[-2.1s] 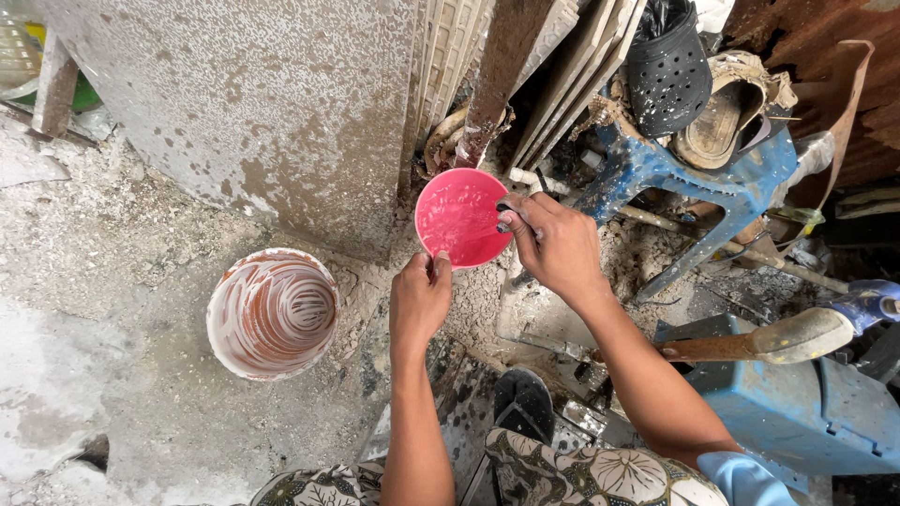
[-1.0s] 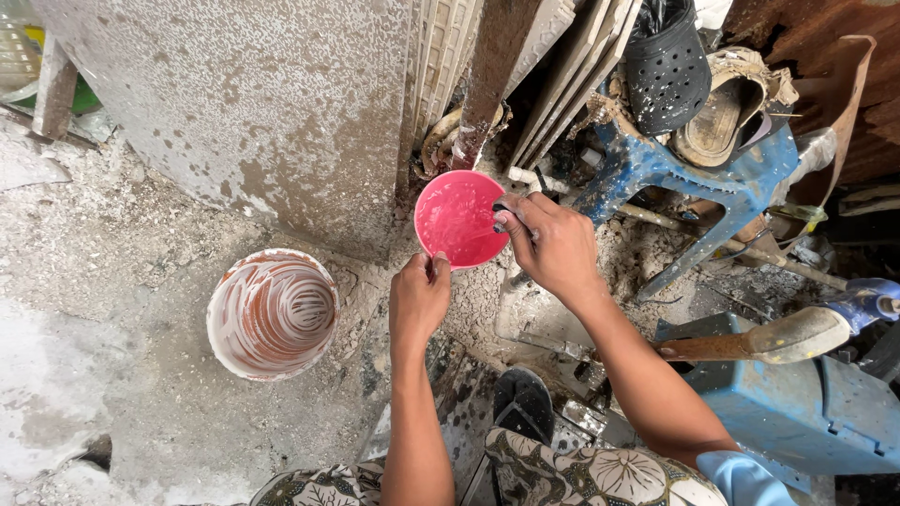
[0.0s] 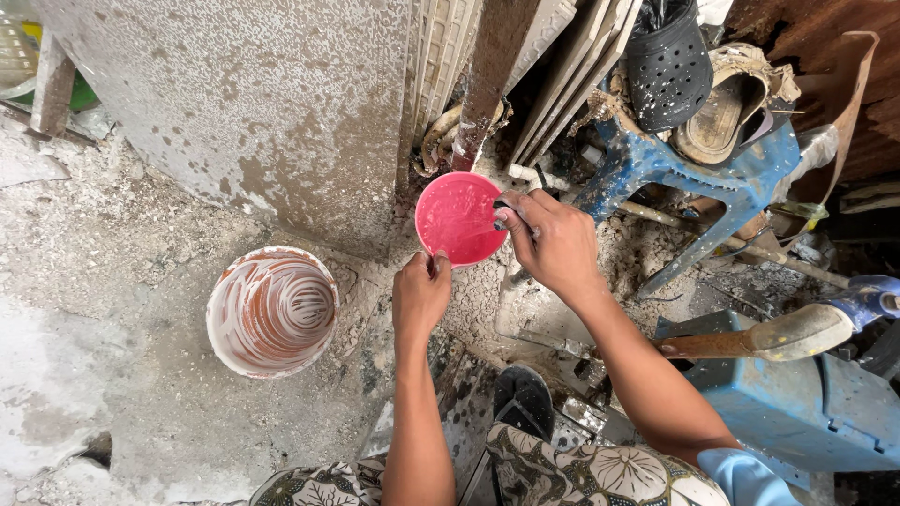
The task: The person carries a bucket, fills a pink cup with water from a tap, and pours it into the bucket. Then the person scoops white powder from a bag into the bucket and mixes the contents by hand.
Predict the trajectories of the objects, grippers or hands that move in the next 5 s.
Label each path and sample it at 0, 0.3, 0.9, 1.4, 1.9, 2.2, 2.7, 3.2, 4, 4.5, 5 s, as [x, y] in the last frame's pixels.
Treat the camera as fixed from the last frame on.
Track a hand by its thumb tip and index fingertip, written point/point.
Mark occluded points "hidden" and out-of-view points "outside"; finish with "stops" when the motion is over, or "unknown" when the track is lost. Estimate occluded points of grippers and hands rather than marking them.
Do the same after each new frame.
right hand: [500, 213]/[504, 200] [502, 213]/[506, 199] [501, 214]/[507, 200] [502, 215]/[504, 200] [502, 214]/[506, 199] [500, 214]/[503, 199] [530, 209]/[514, 194] [537, 213]/[512, 189] [533, 216]/[509, 193] [532, 211]/[506, 199] [538, 225]/[516, 229]

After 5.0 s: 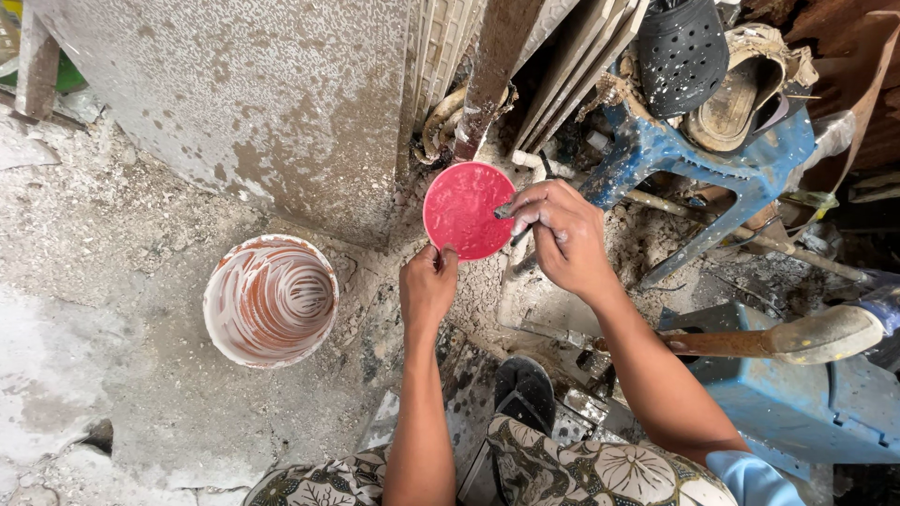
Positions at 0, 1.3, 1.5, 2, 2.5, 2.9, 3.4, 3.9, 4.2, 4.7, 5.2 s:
pink plastic cup with handle: [470, 211] [338, 262] [275, 303] [234, 369] [201, 385] [185, 361] [253, 273] [496, 212] [481, 207] [476, 205] [468, 206]
black tap lever handle: [526, 208] [547, 212] [547, 212] [547, 212] [547, 212] [547, 212] [547, 212] [547, 212] [520, 184] stops
left hand: [448, 250]/[451, 267] [337, 312]/[347, 333] [287, 348]/[304, 368] [262, 399]/[266, 418] [243, 402]/[243, 423] [249, 373]/[239, 389] [309, 306]/[293, 309] [486, 256]/[470, 264] [473, 256]/[460, 266] [465, 251]/[456, 260] [460, 250]/[452, 262]
right hand: [546, 220]/[523, 225] [434, 259]/[424, 267] [372, 283]/[367, 271] [342, 296]/[338, 290] [348, 298]/[342, 292] [373, 283]/[366, 280] [477, 276]/[459, 267] [541, 216]/[533, 198] [507, 170]/[506, 163] [515, 179]/[514, 167] [558, 180]/[534, 166]

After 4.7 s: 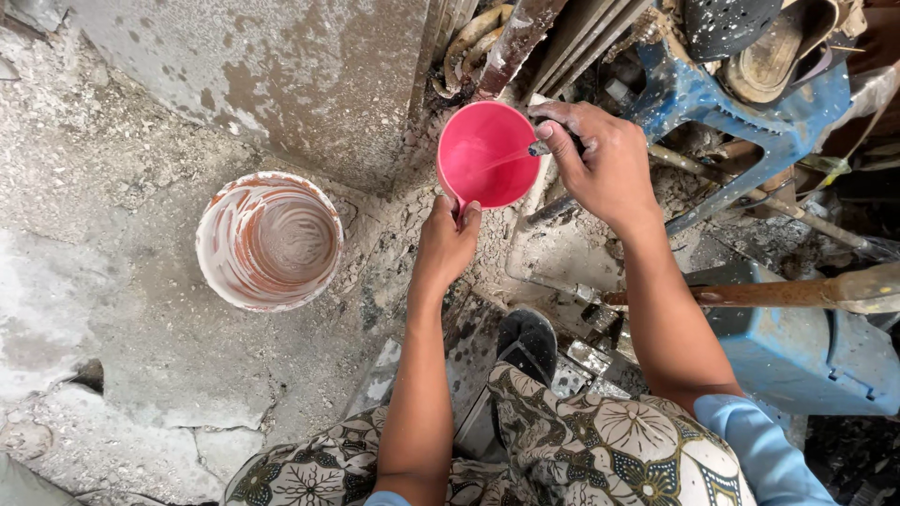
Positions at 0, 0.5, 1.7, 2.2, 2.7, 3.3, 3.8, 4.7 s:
pink plastic cup with handle: [488, 155] [480, 155] [477, 155] [472, 155] [470, 155] stops
left hand: [474, 205]/[463, 215] [469, 204]/[459, 217] [465, 201]/[458, 215] [459, 203]/[453, 217] stops
right hand: [542, 125]/[541, 111] [588, 129]/[563, 112] [592, 133]/[562, 113] stops

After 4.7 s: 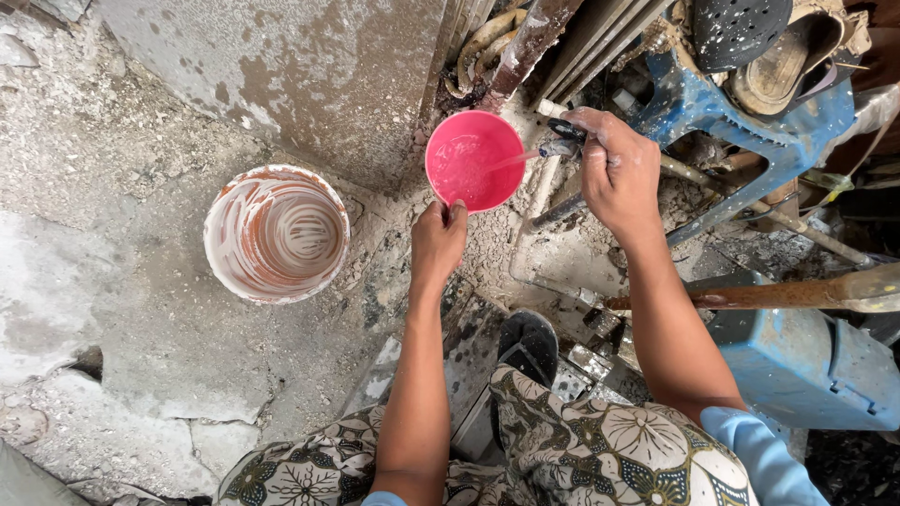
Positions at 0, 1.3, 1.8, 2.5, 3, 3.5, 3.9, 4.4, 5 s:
pink plastic cup with handle: [475, 160] [474, 161] [477, 160] [478, 160] [477, 159] [479, 160] [477, 162] [480, 159] [448, 160]
black tap lever handle: [567, 128] [566, 129] [570, 130] [568, 129] [567, 130] [568, 131] [562, 142] [579, 143] [584, 141]
left hand: [460, 203]/[461, 226] [457, 205]/[463, 225] [460, 205]/[465, 224] [460, 203]/[463, 227] [460, 206]/[464, 226] [461, 206]/[465, 227] [459, 206]/[462, 229] [461, 204]/[462, 227] [436, 213]/[433, 230]
right hand: [600, 138]/[572, 117] [599, 140]/[571, 117] [601, 139]/[573, 116] [598, 138]/[572, 116] [597, 136]/[571, 116] [599, 138]/[572, 120] [598, 142]/[567, 129] [603, 157]/[581, 172] [605, 180]/[589, 195]

